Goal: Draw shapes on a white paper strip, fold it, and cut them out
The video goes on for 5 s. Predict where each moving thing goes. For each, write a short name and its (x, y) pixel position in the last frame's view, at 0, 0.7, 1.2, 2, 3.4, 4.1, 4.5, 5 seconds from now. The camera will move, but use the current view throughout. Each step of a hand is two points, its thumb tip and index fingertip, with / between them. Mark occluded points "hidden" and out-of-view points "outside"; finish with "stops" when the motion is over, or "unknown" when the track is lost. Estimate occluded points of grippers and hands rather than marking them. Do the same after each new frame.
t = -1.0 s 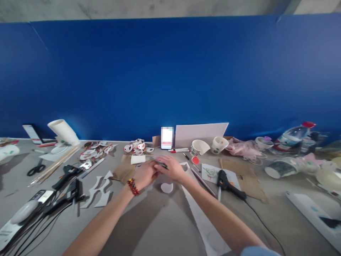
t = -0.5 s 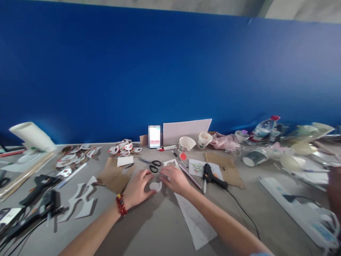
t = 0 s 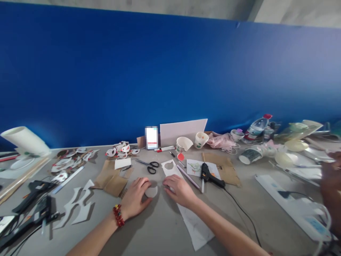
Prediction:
white rectangular paper card: (123, 163) (123, 163) (123, 163) (123, 163) (124, 165) (142, 169) (144, 172) (134, 171)
left hand: (151, 197)/(153, 187) (139, 182)/(144, 176) (140, 182)/(144, 182) (129, 177)/(134, 178) (116, 168)/(118, 165) (133, 179)/(138, 175) (144, 188)/(148, 184) (133, 173)/(129, 181)
right hand: (166, 190)/(163, 187) (182, 160)/(183, 162) (182, 159)/(181, 161) (184, 163)/(184, 166) (175, 171)/(174, 174) (161, 174)/(160, 179) (148, 173)/(152, 179) (154, 164)/(154, 165)

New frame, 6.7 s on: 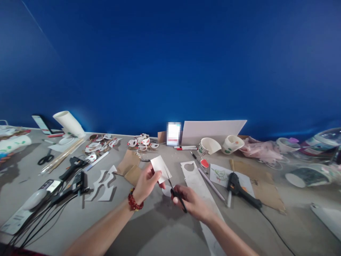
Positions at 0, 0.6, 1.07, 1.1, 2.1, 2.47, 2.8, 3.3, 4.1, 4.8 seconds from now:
black-handled scissors: (174, 191) (174, 190) (175, 190) (175, 190) (175, 191) (175, 190) (175, 190) (174, 188) (173, 187) (184, 183)
white rectangular paper card: (160, 169) (162, 168) (161, 168) (161, 168) (164, 172) (165, 175) (166, 176) (164, 177) (164, 179) (158, 162)
left hand: (163, 170)/(163, 170) (164, 170)/(164, 170) (164, 170)/(164, 169) (164, 170)/(164, 169) (166, 173)/(166, 172) (169, 177)/(168, 177) (169, 178)/(169, 177) (165, 175)/(169, 169) (168, 179)/(175, 176) (161, 165)/(159, 168)
right hand: (172, 198)/(176, 201) (173, 197)/(179, 202) (173, 196)/(180, 203) (173, 196)/(180, 203) (171, 195)/(180, 202) (171, 195)/(181, 200) (171, 195)/(180, 200) (170, 195)/(180, 200) (169, 194)/(178, 202) (175, 189)/(176, 185)

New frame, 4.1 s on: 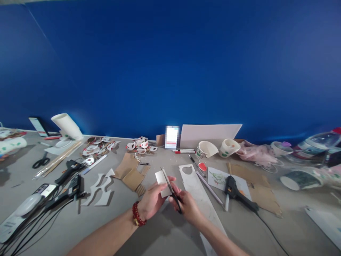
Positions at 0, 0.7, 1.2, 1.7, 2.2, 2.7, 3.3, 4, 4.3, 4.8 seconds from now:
black-handled scissors: (172, 191) (182, 186) (178, 169) (182, 174) (176, 193) stops
white rectangular paper card: (163, 183) (157, 166) (154, 168) (149, 166) stops
narrow white paper strip: hidden hidden (165, 182) (168, 179) (168, 186) (168, 186) (170, 178) (166, 178) (157, 171) (160, 170)
left hand: (166, 183)/(173, 179) (159, 169)/(158, 171) (157, 169)/(159, 171) (169, 180)/(164, 187) (173, 178)/(171, 186) (173, 178)/(173, 185) (172, 178)/(171, 184) (167, 175)/(165, 178) (165, 171)/(162, 173) (166, 168)/(162, 170)
right hand: (167, 198)/(176, 206) (174, 193)/(174, 188) (171, 173)/(175, 170) (172, 181)/(176, 178) (177, 201)/(178, 205) (177, 199)/(180, 205) (178, 202)/(185, 205) (177, 202)/(185, 205) (174, 201)/(185, 204) (173, 200)/(185, 205)

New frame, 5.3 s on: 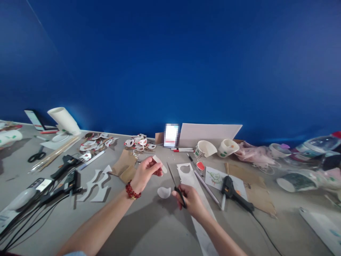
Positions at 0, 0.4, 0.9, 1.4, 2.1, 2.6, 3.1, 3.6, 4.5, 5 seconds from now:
black-handled scissors: (176, 188) (186, 180) (195, 181) (176, 190) stops
narrow white paper strip: (160, 164) (173, 184) (182, 180) (170, 164) (173, 166) (174, 165) (178, 168) (177, 180) stops
left hand: (163, 163)/(160, 165) (177, 185)/(174, 179) (183, 189)/(177, 194) (171, 173)/(169, 180) (173, 177)/(170, 183) (172, 176)/(171, 183) (171, 175)/(169, 181) (169, 174)/(168, 180) (168, 172)/(167, 176) (168, 170)/(167, 176)
right hand: (170, 192)/(181, 199) (175, 188)/(178, 184) (182, 182)/(186, 180) (172, 197)/(178, 200) (172, 197)/(179, 202) (173, 196)/(181, 202) stops

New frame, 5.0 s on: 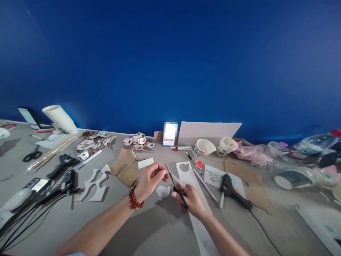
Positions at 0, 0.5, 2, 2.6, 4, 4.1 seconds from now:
black-handled scissors: (175, 187) (183, 181) (179, 186) (174, 189) (181, 180) (182, 180)
left hand: (167, 169)/(166, 175) (169, 173)/(167, 178) (171, 177)/(168, 181) (169, 175)/(167, 180) (165, 176)/(162, 179) (164, 177)/(161, 180)
right hand: (170, 193)/(181, 199) (176, 183)/(177, 186) (172, 192)/(177, 199) (169, 195)/(175, 204) (178, 184)/(177, 178) unknown

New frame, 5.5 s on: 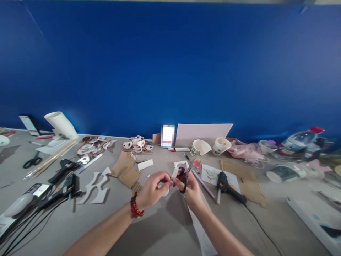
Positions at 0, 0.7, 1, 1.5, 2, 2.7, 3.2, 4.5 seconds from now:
black-handled scissors: (185, 175) (186, 181) (183, 182) (182, 184) (183, 183) (183, 184) (182, 185) (167, 191)
narrow white paper strip: (175, 174) (173, 183) (168, 180) (167, 183) (166, 183) (164, 181) (162, 185) (153, 178)
left hand: (172, 181)/(170, 186) (172, 190)/(168, 196) (169, 186)/(164, 193) (167, 186)/(165, 194) (168, 188)/(164, 196) (168, 186)/(164, 193) (168, 189)/(166, 196) (160, 177)/(164, 182)
right hand: (175, 177)/(179, 173) (173, 185)/(178, 182) (171, 188)/(175, 185) (171, 191)/(175, 186) (172, 190)/(175, 186) (171, 189)/(174, 187) (170, 193)/(174, 189) (162, 199)/(166, 209)

